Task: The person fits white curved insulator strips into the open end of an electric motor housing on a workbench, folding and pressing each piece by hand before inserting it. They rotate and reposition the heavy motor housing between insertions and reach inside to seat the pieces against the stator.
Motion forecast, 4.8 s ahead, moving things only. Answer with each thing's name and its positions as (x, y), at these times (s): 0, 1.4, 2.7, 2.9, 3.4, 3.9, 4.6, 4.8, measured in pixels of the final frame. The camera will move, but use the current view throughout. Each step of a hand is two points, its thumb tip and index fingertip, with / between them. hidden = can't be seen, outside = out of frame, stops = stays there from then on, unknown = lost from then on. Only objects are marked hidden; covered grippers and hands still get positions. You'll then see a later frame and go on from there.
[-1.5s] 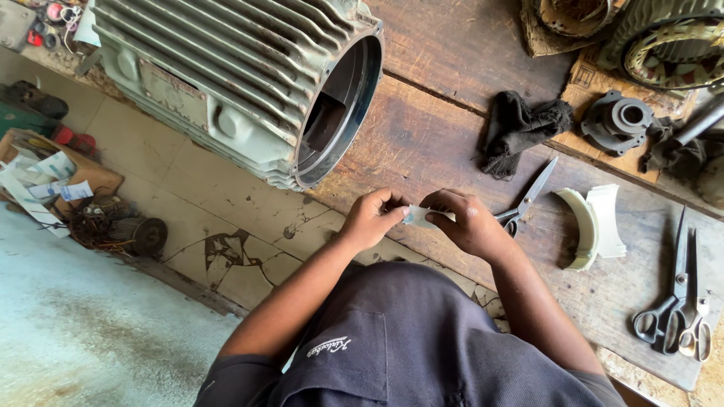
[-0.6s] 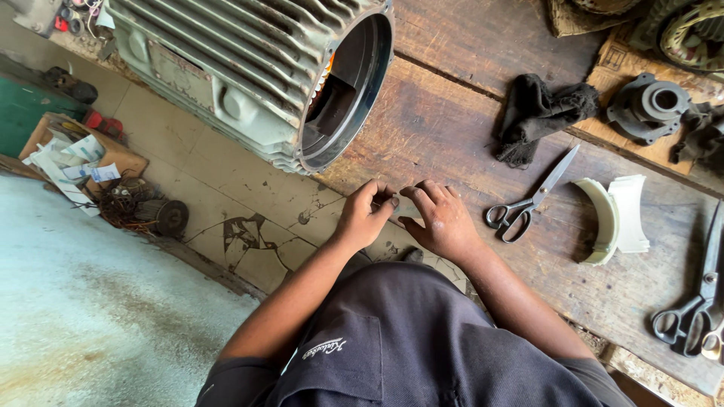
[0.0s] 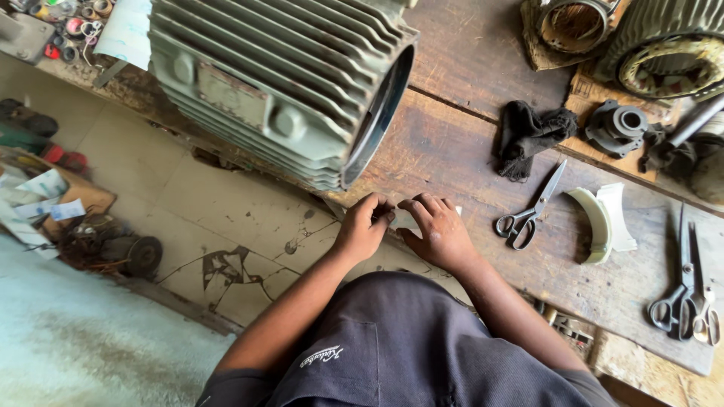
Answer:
white insulator strip: (407, 219) (358, 225) (361, 226) (370, 222) (406, 212) (408, 205) (406, 204) (407, 199)
left hand: (392, 214)/(389, 207) (348, 222)/(346, 215) (348, 221)/(348, 214) (357, 214)/(356, 207) (389, 207)/(387, 200) (390, 204)/(388, 202) (383, 203)/(383, 197) (388, 205)/(386, 196)
right hand: (402, 234)/(400, 206) (352, 240)/(354, 211) (355, 242)/(355, 211) (362, 236)/(362, 209) (400, 229)/(398, 202) (404, 220)/(403, 194) (402, 217)/(401, 195) (407, 211)/(406, 188)

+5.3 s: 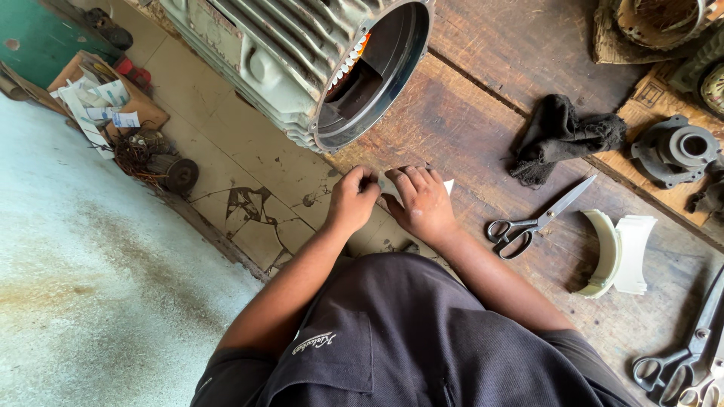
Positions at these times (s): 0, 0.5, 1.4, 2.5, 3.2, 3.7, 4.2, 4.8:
white insulator strip: (391, 187) (393, 184) (364, 192) (319, 193) (347, 197) (389, 179) (387, 151) (386, 133)
left hand: (377, 184)/(375, 180) (378, 181)/(377, 177) (350, 186)/(345, 182) (307, 185)/(307, 182) (330, 201)/(335, 188) (373, 180)/(370, 168) (368, 164)/(359, 138) (362, 196)/(361, 177)
right hand: (387, 203)/(389, 174) (390, 200)/(393, 170) (358, 210)/(356, 180) (300, 200)/(305, 181) (339, 206)/(352, 186) (380, 189)/(384, 170) (382, 159)/(385, 144) (336, 111)/(329, 91)

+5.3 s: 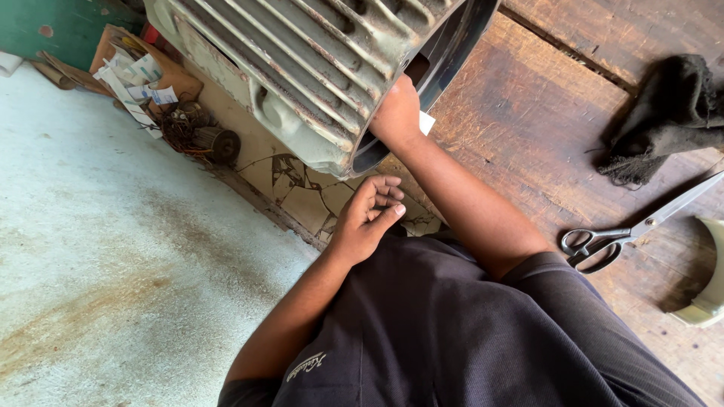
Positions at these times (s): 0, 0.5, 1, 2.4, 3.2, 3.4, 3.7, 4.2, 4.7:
white insulator strip: (424, 122) (424, 125) (417, 134) hidden hidden hidden hidden (358, 98) hidden
right hand: (351, 92)/(362, 76) (349, 88)/(358, 66) (348, 106)/(351, 91) (361, 106)/(358, 88) (354, 101)/(358, 78) (368, 115)/(376, 102) (365, 104)/(373, 103) (358, 111)/(367, 98) (353, 100)/(360, 98)

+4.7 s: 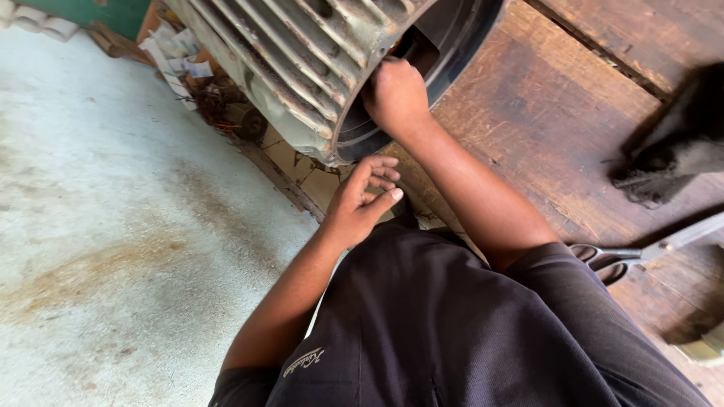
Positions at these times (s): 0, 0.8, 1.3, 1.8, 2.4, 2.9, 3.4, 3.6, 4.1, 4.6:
left hand: (398, 194)/(394, 162) (401, 196)/(396, 165) (404, 200)/(399, 168) (403, 200)/(398, 169) (399, 198)/(394, 166) (402, 194)/(395, 164) (401, 194)/(395, 164) (393, 196)/(391, 170) (295, 168)/(304, 152) (241, 87)/(249, 82)
right hand: (365, 84)/(372, 83) (356, 87)/(367, 78) (377, 97)/(376, 88) (373, 84)/(379, 72) (372, 84)/(379, 76) (373, 86)/(379, 76) (375, 82)/(379, 64) (385, 98)/(393, 92) (281, 191)/(276, 181) (224, 118)/(219, 106)

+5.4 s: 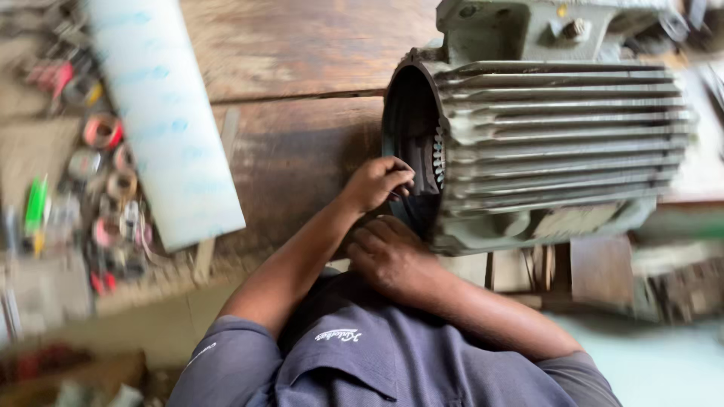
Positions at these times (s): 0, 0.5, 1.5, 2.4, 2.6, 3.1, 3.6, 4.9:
white insulator strip: hidden (448, 199) (453, 200) (458, 206) (463, 211) hidden hidden hidden
left hand: (409, 172)/(413, 176) (453, 198)/(450, 203) (460, 201)/(457, 205) (446, 212)/(460, 203) (440, 215)/(458, 213) (432, 212)/(426, 221) (402, 241)/(417, 236) (570, 185)/(569, 181)
right hand: (360, 268)/(358, 254) (363, 260)/(376, 244) (345, 251)/(358, 237) (340, 256)/(353, 247) (339, 257)/(352, 248) (346, 243)/(358, 231) (360, 271)/(361, 256) (657, 158)/(663, 153)

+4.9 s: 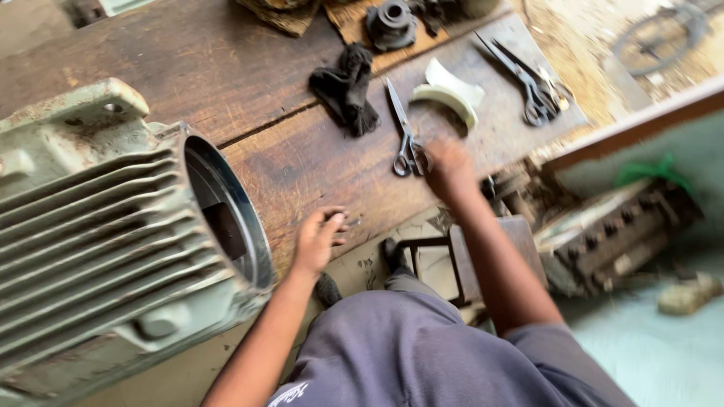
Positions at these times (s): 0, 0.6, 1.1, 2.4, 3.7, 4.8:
white insulator strip: hidden (436, 73) (435, 74) (351, 224) (325, 234) (342, 167)
left hand: (337, 217)/(342, 210) (343, 202)/(347, 199) (358, 201)/(361, 200) (330, 226)/(330, 227) (309, 236)/(306, 234) (332, 173)/(329, 172)
right hand: (423, 154)/(421, 149) (439, 90)/(432, 83) (444, 90)/(438, 87) (365, 235)/(346, 208) (332, 250)/(313, 229) (351, 181)/(337, 157)

